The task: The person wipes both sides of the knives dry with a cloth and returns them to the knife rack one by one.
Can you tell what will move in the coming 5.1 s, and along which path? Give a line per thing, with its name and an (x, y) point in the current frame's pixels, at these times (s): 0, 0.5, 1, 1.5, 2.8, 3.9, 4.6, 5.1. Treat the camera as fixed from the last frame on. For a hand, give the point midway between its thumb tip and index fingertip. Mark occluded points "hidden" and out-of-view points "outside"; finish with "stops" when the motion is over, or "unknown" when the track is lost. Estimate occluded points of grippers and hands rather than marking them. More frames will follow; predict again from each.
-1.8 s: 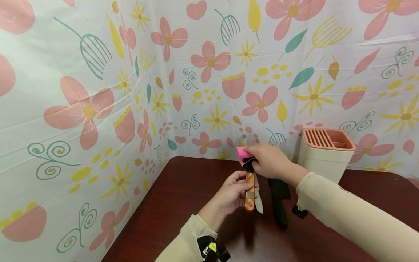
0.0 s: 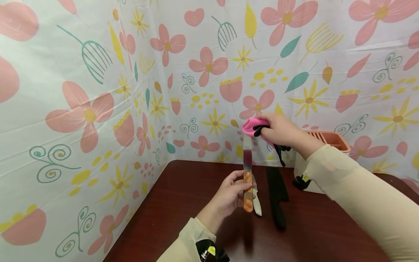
wooden-handled spatula knife: (248, 172) (250, 173) (250, 175) (250, 174) (250, 175) (252, 175) (253, 177) (253, 180)
pink cloth with black trim: (255, 127) (249, 129) (247, 136) (245, 148) (257, 155) (253, 133) (252, 146) (253, 164)
right hand: (263, 127) (259, 129) (256, 137) (254, 148) (260, 151) (262, 133) (262, 145) (263, 163)

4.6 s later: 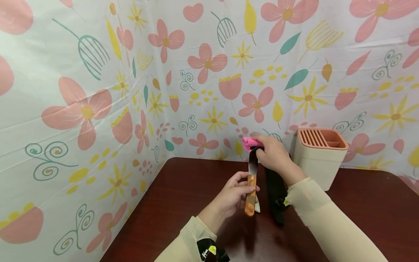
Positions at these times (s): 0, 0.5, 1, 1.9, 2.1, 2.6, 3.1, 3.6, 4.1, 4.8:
pink cloth with black trim: (251, 144) (253, 161) (254, 173) (263, 175) (264, 175) (265, 175) (258, 186) (257, 202) (263, 210) (259, 181)
left hand: (261, 181) (262, 181) (262, 181) (266, 181) (266, 179) (264, 178) (262, 178) (255, 174) (256, 174) (261, 182)
right hand: (261, 142) (262, 160) (264, 172) (272, 175) (273, 175) (274, 174) (270, 186) (267, 199) (273, 206) (268, 180)

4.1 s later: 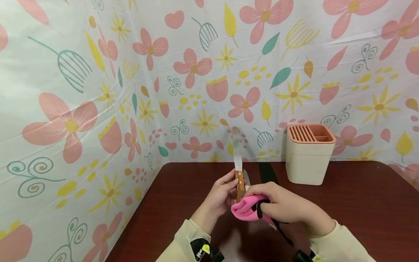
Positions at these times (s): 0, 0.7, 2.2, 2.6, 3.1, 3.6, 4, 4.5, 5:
pink cloth with black trim: (251, 208) (248, 180) (250, 208) (253, 179) (246, 183) (241, 198) (238, 200) (232, 213) (238, 218)
left hand: (246, 174) (252, 181) (241, 173) (248, 176) (250, 181) (246, 175) (244, 176) (241, 175) (240, 173)
right hand: (261, 204) (257, 179) (259, 204) (261, 178) (255, 182) (250, 193) (247, 198) (241, 210) (250, 215)

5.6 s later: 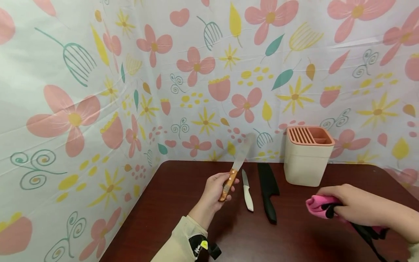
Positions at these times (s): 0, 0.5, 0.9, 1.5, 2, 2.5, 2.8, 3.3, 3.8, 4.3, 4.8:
wooden-handled spatula knife: (236, 167) (236, 167) (239, 164) (236, 162) (239, 165) (238, 156) (244, 135) (256, 108) (272, 99) (277, 102) (285, 110)
pink cloth with black trim: (327, 208) (342, 221) (343, 224) (353, 228) (367, 231) (376, 229) stops
left hand: (238, 174) (238, 177) (237, 174) (233, 171) (230, 166) (228, 149) (236, 124) (251, 91) (269, 79) (276, 82) (290, 89)
right hand: (330, 206) (350, 220) (350, 225) (350, 229) (353, 231) (341, 187) (334, 153) (320, 146) stops

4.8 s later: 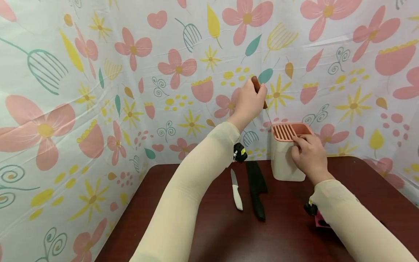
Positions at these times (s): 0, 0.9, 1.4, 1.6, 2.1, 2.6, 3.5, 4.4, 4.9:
wooden-handled spatula knife: (266, 108) (278, 118) (275, 119) (276, 118) (277, 119) (269, 130) stops
left hand: (269, 88) (285, 119) (284, 121) (286, 121) (287, 120) (260, 136) (239, 195) (240, 193) (239, 190)
right hand: (301, 140) (302, 140) (302, 140) (301, 140) (301, 141) (313, 142) (335, 229) (338, 224) (337, 222)

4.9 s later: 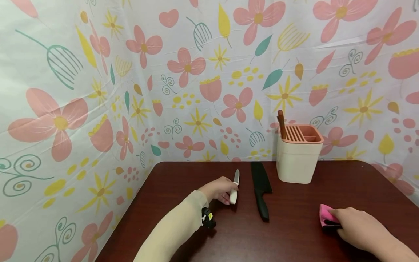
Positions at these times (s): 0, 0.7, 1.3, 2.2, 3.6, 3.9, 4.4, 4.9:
pink cloth with black trim: (330, 217) (329, 197) (255, 136) (225, 151) (233, 156) (233, 163) (236, 167) (244, 170)
small white paring knife: (235, 187) (234, 179) (237, 171) (232, 172) (237, 177) stops
left hand: (244, 190) (244, 181) (248, 174) (243, 174) (249, 179) stops
right hand: (344, 226) (337, 195) (266, 136) (239, 153) (248, 159) (245, 166) (246, 168) (249, 164)

